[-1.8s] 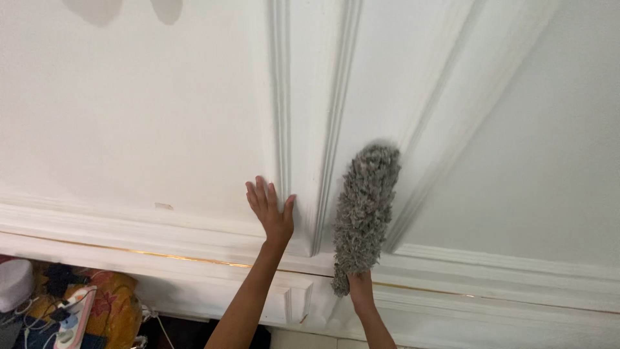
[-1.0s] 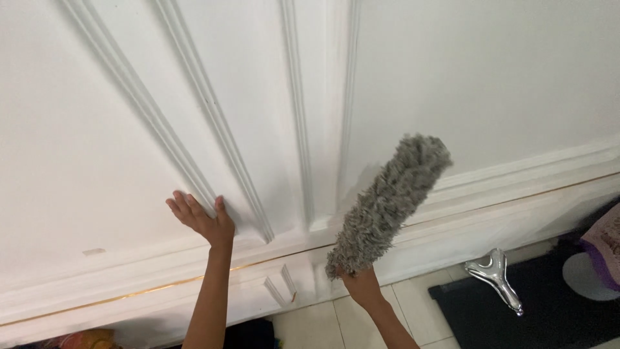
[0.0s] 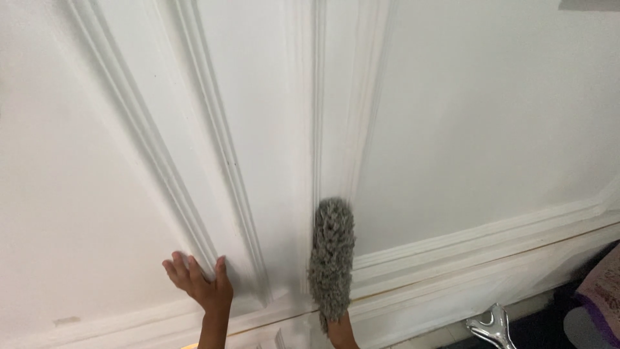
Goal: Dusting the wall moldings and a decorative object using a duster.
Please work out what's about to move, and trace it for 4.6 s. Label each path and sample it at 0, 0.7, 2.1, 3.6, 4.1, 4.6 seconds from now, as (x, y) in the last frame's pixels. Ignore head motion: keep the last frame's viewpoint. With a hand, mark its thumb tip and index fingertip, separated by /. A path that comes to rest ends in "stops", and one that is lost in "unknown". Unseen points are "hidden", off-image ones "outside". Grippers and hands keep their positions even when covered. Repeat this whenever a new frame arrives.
gray fluffy duster: (331, 260) (333, 244) outside (324, 301) (338, 279) (335, 281)
left hand: (221, 259)/(190, 258) (217, 279)/(205, 271) outside (307, 265)/(296, 248) (340, 245)/(330, 240) (335, 254)/(317, 246)
right hand: (329, 288)/(334, 273) (316, 299)/(325, 295) outside unknown

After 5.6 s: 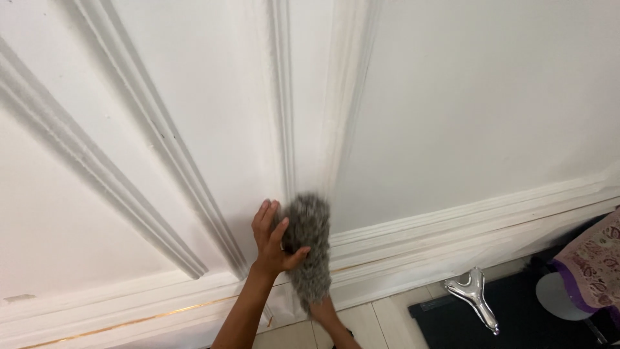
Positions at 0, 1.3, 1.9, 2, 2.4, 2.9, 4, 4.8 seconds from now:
gray fluffy duster: (308, 250) (306, 245) (415, 279) (437, 271) (348, 269) (404, 248) (326, 271) (366, 271)
left hand: (309, 247)/(285, 218) (296, 261)/(284, 246) (337, 300)/(331, 282) (341, 299)/(336, 281) (339, 292)/(337, 284) (312, 297)/(313, 289) (287, 306)/(290, 304) (349, 282)/(351, 282)
right hand: (304, 283)/(311, 273) (300, 279)/(303, 274) (367, 299)/(368, 295) (370, 286)/(364, 283) (290, 321)/(285, 306) (338, 265)/(332, 270) (274, 309)/(269, 314) (315, 303)/(311, 309)

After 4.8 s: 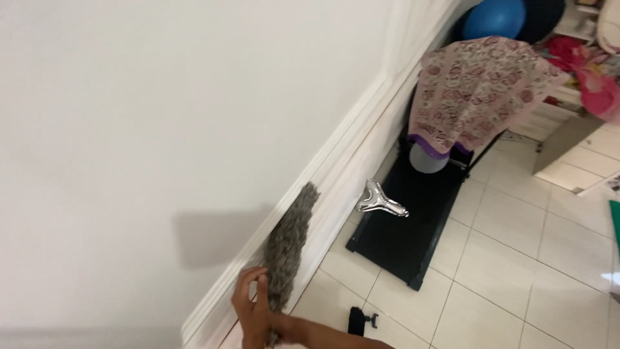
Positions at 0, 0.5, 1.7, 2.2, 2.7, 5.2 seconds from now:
gray fluffy duster: (289, 247) (298, 236) (365, 160) (362, 157) (354, 180) (273, 239)
left hand: (261, 273)/(264, 271) (286, 226)/(286, 220) (266, 253)/(272, 253) unknown
right hand: (263, 305)/(262, 313) (261, 294)/(261, 305) (336, 207)/(337, 211) (331, 204)/(332, 207) (329, 232)/(330, 238) (244, 324)/(241, 310)

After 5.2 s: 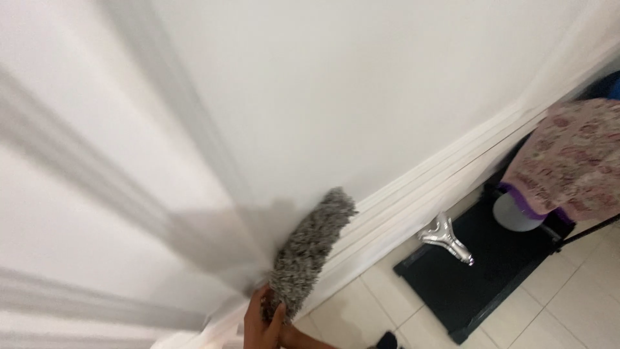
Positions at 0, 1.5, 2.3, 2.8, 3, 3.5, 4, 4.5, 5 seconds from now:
gray fluffy duster: (308, 248) (317, 233) (300, 259) (333, 242) (294, 271) (344, 228) (343, 231) (384, 177) (387, 144)
left hand: (280, 304)/(268, 291) (297, 302)/(275, 281) (261, 323)/(245, 304) (295, 302)/(278, 284) (261, 333)/(242, 316) (307, 285)/(298, 273) (321, 289)/(316, 304) (372, 236)/(365, 220) (356, 213)/(359, 209)
right hand: (260, 323)/(261, 309) (277, 306)/(272, 295) (352, 226)/(369, 212) (361, 229)/(379, 211) (352, 226)/(372, 211) (356, 235)/(364, 224) (341, 248)/(346, 236) (368, 236)/(366, 229) (378, 190)/(370, 198)

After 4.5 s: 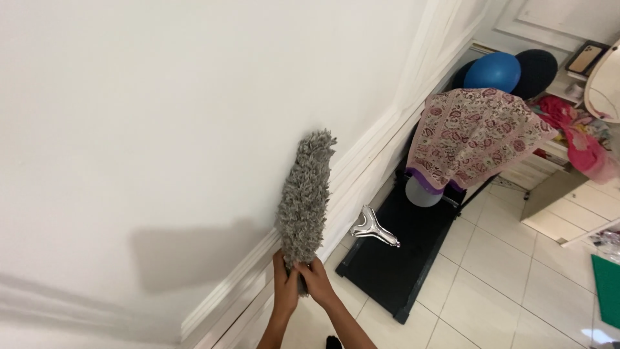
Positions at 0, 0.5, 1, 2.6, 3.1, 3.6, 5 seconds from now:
gray fluffy duster: (305, 202) (306, 170) (295, 178) (343, 203) (371, 164) (372, 162) (339, 222)
left hand: (298, 261)/(292, 247) (278, 242)/(281, 238) (249, 245)/(252, 241) unknown
right hand: (299, 261)/(298, 253) (305, 214)/(299, 222) (307, 218)/(305, 212) (329, 234)/(316, 235) (353, 193)/(341, 198) (358, 184)/(344, 188) (329, 240)/(325, 239)

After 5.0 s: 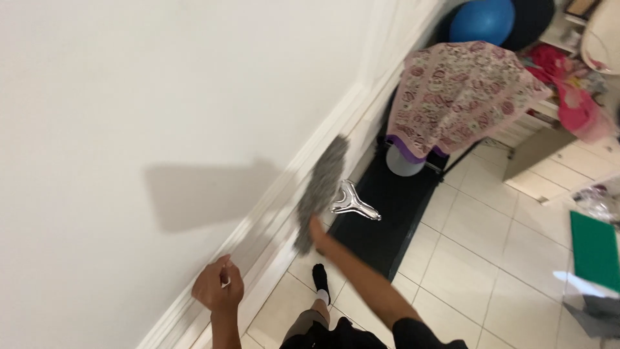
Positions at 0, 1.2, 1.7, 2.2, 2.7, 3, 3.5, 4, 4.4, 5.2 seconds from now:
gray fluffy duster: (322, 192) (347, 167) (356, 149) (348, 151) (375, 114) (387, 89) (409, 60) (391, 86) (415, 50) (392, 80)
left hand: (223, 259)/(226, 257) (279, 272)/(274, 256) (338, 191)/(329, 183) (345, 174)/(333, 180) (374, 142)/(373, 132) (384, 76)/(384, 70) (402, 48)/(401, 45) (388, 46)/(387, 46) (390, 48)/(389, 46) (384, 119)/(384, 121)
right hand: (313, 211)/(309, 210) (339, 184)/(327, 189) (360, 164)/(347, 169) (345, 179)/(334, 183) (373, 128)/(360, 134) (396, 86)/(387, 97) (404, 70)/(393, 81) (420, 60)/(409, 68) (413, 61)/(405, 69) (382, 95)/(369, 102)

